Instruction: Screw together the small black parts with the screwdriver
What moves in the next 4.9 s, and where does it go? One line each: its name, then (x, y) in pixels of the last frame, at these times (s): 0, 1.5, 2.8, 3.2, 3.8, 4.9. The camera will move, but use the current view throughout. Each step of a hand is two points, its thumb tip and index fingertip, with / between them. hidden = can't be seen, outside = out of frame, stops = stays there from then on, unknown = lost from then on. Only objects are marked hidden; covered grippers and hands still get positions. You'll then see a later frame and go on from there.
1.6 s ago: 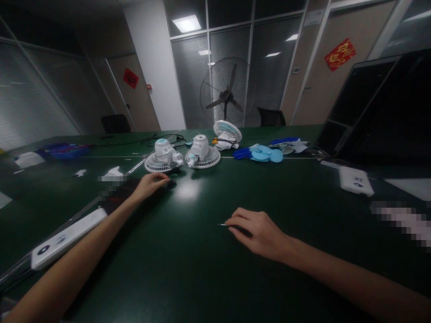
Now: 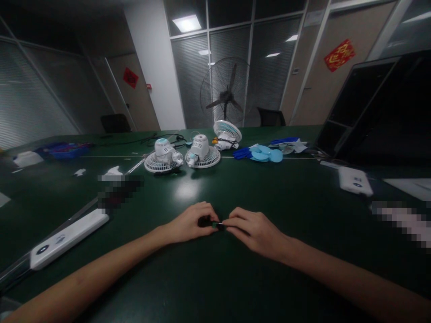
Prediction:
small screwdriver: (233, 227) (237, 221) (235, 222) (235, 222) (236, 238) (234, 232)
small black part with green end: (211, 223) (169, 198) (164, 198) (150, 193) (208, 236) (170, 205)
left hand: (216, 232)/(219, 226) (169, 206)/(175, 198) (167, 200)/(170, 187) (156, 194)/(153, 192) (211, 243)/(213, 239) (168, 208)/(174, 206)
right hand: (230, 231)/(222, 226) (235, 223)/(225, 218) (235, 225)/(225, 219) (234, 226)/(225, 220) (233, 241)/(224, 238) (234, 236)/(224, 231)

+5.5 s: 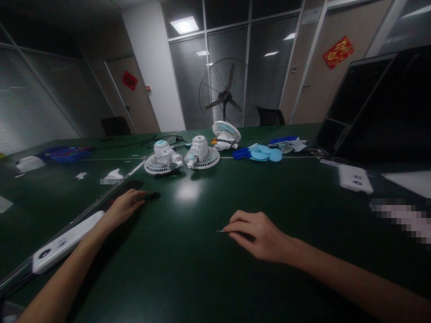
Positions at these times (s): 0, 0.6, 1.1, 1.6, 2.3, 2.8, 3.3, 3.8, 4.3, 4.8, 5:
small screwdriver: (233, 233) (233, 233) (233, 233) (234, 233) (233, 234) (242, 216) (250, 225) (248, 229) (250, 233) (251, 228) (251, 228)
small black part with green end: (152, 196) (153, 197) (153, 195) (154, 195) (158, 196) (216, 210) (226, 221) (227, 225) (228, 228) (229, 228) (215, 214)
left hand: (146, 202)/(148, 196) (146, 196)/(145, 192) (155, 195)/(154, 192) (157, 197)/(156, 194) (161, 199)/(162, 196) (218, 216)/(221, 210) (232, 230)/(236, 223) (234, 234)/(238, 229) (233, 237)/(238, 231) (229, 236)/(237, 232) (211, 212)/(220, 212)
right hand: (233, 236)/(224, 233) (233, 236)/(224, 232) (233, 236)/(224, 232) (233, 237)/(223, 232) (232, 238)/(222, 233) (240, 223)/(232, 216) (249, 230)/(240, 225) (246, 234)/(236, 227) (246, 235)/(236, 230) (249, 231)/(238, 224) (249, 231)/(238, 223)

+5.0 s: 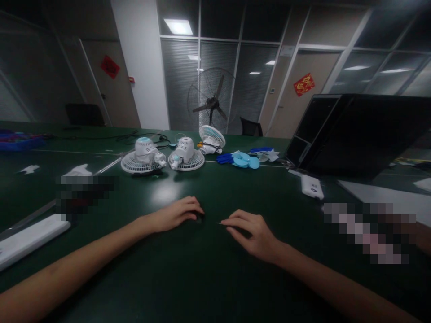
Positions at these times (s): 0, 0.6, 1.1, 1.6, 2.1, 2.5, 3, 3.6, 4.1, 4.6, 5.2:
small black part with green end: (198, 215) (160, 173) hidden hidden hidden hidden hidden hidden hidden hidden hidden
small black part with green end: hidden hidden hidden (158, 175) (184, 193) (207, 224) (209, 225) (201, 217) (151, 177) hidden hidden
left hand: (195, 214)/(204, 213) (158, 180)/(158, 174) (155, 178)/(153, 178) (161, 176)/(158, 176) (189, 197)/(189, 195) (212, 232)/(214, 227) (214, 234)/(217, 228) (199, 218)/(205, 216) (153, 182)/(152, 178) (145, 183)/(143, 182) (154, 179)/(152, 179)

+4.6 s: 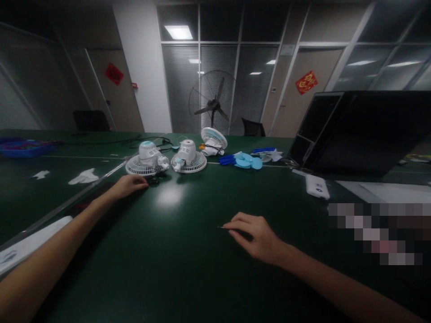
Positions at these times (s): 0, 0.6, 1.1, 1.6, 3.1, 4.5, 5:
small black part with green end: hidden (154, 182) (166, 190) (209, 230) (182, 194) hidden hidden
left hand: (149, 186)/(147, 185) (157, 182)/(155, 182) (170, 189)/(170, 190) (216, 239)/(216, 232) (181, 198)/(186, 194) (162, 181)/(160, 182) (162, 181)/(160, 182)

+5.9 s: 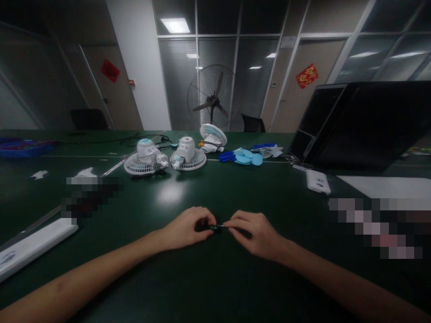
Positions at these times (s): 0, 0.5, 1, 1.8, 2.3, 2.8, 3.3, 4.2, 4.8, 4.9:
small black part with green end: (209, 226) (210, 227) (211, 231) (154, 177) hidden hidden hidden hidden hidden hidden
small black part with green end: hidden hidden hidden hidden hidden hidden (154, 179) (198, 206) (212, 223) (211, 224)
left hand: (212, 234)/(215, 228) (213, 236)/(216, 229) (211, 241)/(217, 231) (156, 182)/(155, 179) (148, 186)/(148, 184) (150, 180)/(148, 181) (157, 179)/(154, 179) (200, 208)/(202, 205) (215, 234)/(222, 220) (215, 235)/(222, 221)

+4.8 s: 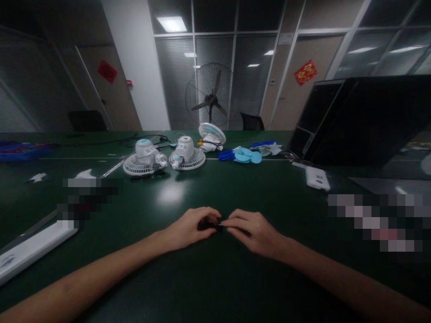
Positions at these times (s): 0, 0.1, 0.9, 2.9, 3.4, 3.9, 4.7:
small screwdriver: (232, 228) (232, 227) (237, 222) hidden hidden hidden (252, 235)
left hand: (215, 233)/(222, 219) (215, 234)/(222, 220) (196, 219)/(206, 209) (150, 150)/(155, 149) (194, 171)/(196, 173) (213, 232)/(217, 212) (210, 232)/(217, 227)

